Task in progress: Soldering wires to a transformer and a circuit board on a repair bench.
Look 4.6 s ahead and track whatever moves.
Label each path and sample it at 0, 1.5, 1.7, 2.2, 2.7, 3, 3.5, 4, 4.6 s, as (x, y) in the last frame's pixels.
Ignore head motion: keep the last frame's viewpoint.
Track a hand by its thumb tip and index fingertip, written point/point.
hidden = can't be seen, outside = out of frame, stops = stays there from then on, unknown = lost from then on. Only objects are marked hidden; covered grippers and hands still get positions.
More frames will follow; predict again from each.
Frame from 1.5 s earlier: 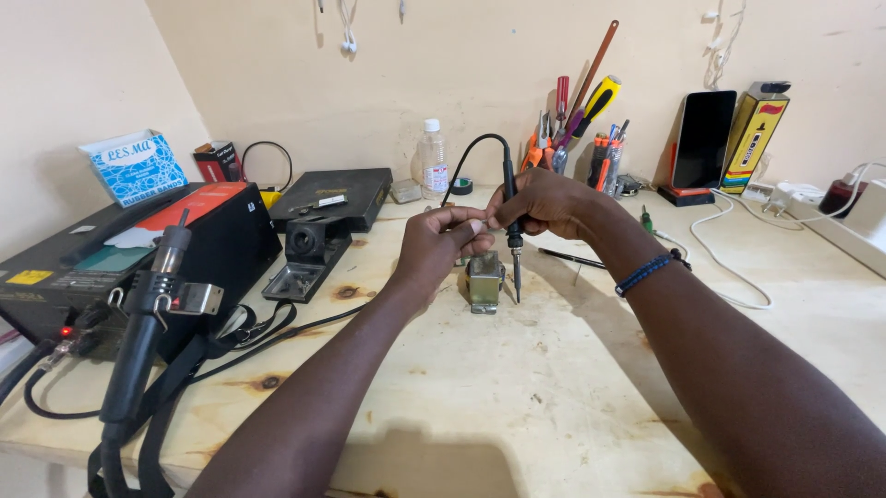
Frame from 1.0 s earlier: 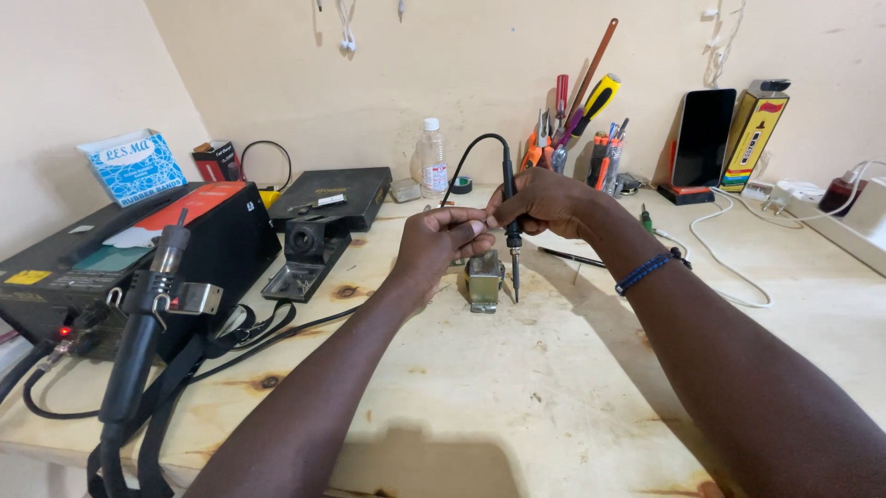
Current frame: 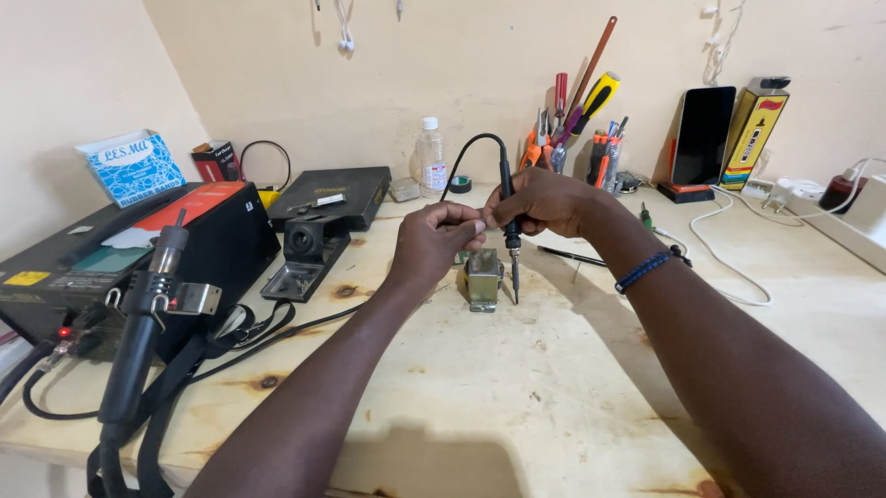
black soldering iron: (511, 228) (511, 229) (511, 229) (511, 229) (510, 229) (512, 229) (540, 211) (546, 213) (534, 226)
right hand: (491, 228)/(489, 216) (492, 227)/(489, 216) (495, 226)/(489, 216) (492, 228)/(493, 216) (489, 227)/(488, 214) (492, 225)/(490, 214) (514, 199)/(514, 195) (509, 202)/(517, 199) (499, 227)/(506, 218)

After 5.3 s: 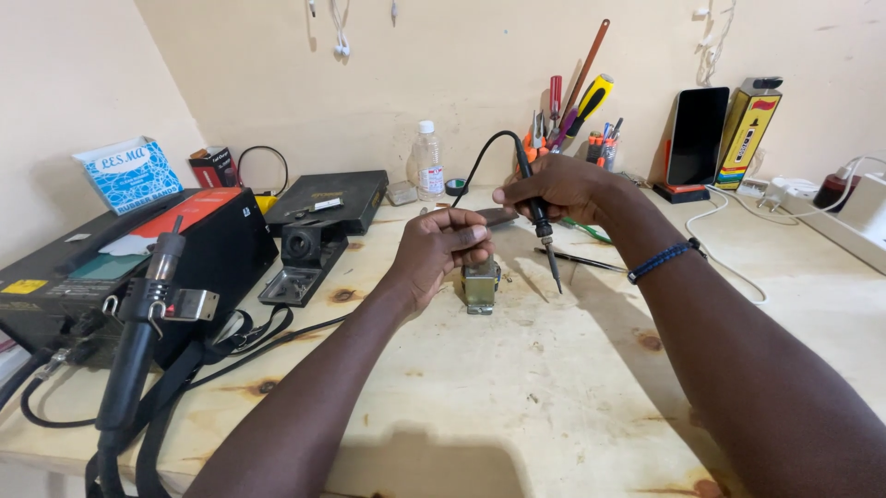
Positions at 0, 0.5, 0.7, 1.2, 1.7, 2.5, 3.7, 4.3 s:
black soldering iron: (540, 219) (559, 179) (557, 172) (551, 166) (555, 148) (549, 166) (553, 141) (558, 138)
small metal transformer: (479, 286) (479, 286) (479, 286) (479, 286) (479, 286) (479, 286) (493, 216) (479, 204)
left hand: (483, 232)/(484, 221) (497, 253)/(506, 241) (544, 293)/(554, 294) (551, 315)/(555, 316) (458, 211)/(468, 202) (463, 234)/(466, 226) (499, 230)/(483, 221) (486, 222)/(474, 185)
right hand: (500, 202)/(504, 207) (536, 145)/(543, 162) (534, 147)/(543, 161) (530, 162)/(540, 165) (539, 154)/(551, 150) (527, 177)/(536, 174) (539, 131)/(545, 125) (547, 131)/(549, 123)

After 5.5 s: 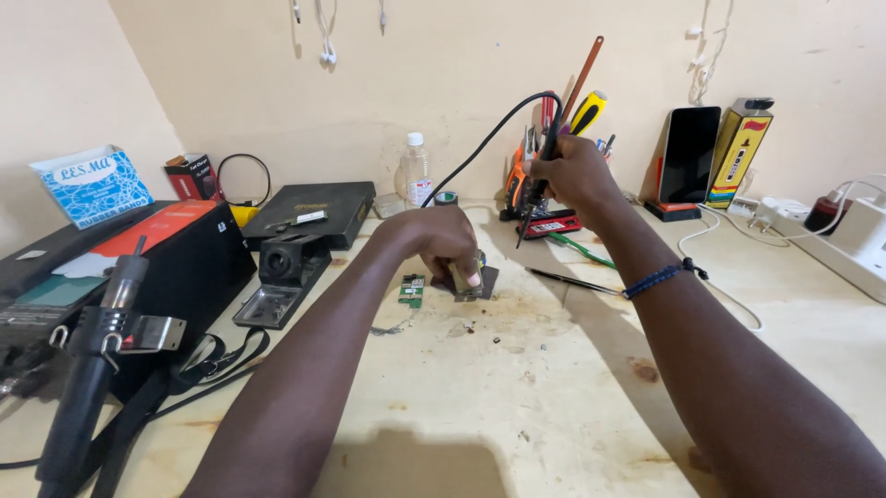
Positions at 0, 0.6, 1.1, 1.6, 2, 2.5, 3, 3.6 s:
black soldering iron: (540, 180) (521, 198) (520, 200) (523, 198) (534, 195) (567, 211) (572, 248) (555, 212)
small metal transformer: (467, 274) (459, 252) (464, 243) stops
dark sandpaper piece: (476, 285) (470, 271) (455, 266) stops
small green circuit board: (411, 290) (411, 290) (411, 290) (411, 290) (411, 290) (412, 321) (523, 373) (531, 365)
left hand: (478, 279)/(476, 259) (463, 265)/(461, 230) (467, 247)/(472, 217) (456, 259)/(473, 220) (415, 267)/(399, 270) (439, 302)/(436, 284) (524, 316)/(539, 304) (544, 305)/(550, 302)
right hand: (529, 167)/(536, 169) (511, 183)/(519, 187) (509, 188)/(514, 191) (513, 200)/(517, 195) (522, 183)/(528, 182) (558, 188)/(568, 193) (566, 220)/(558, 226) (542, 194)/(546, 195)

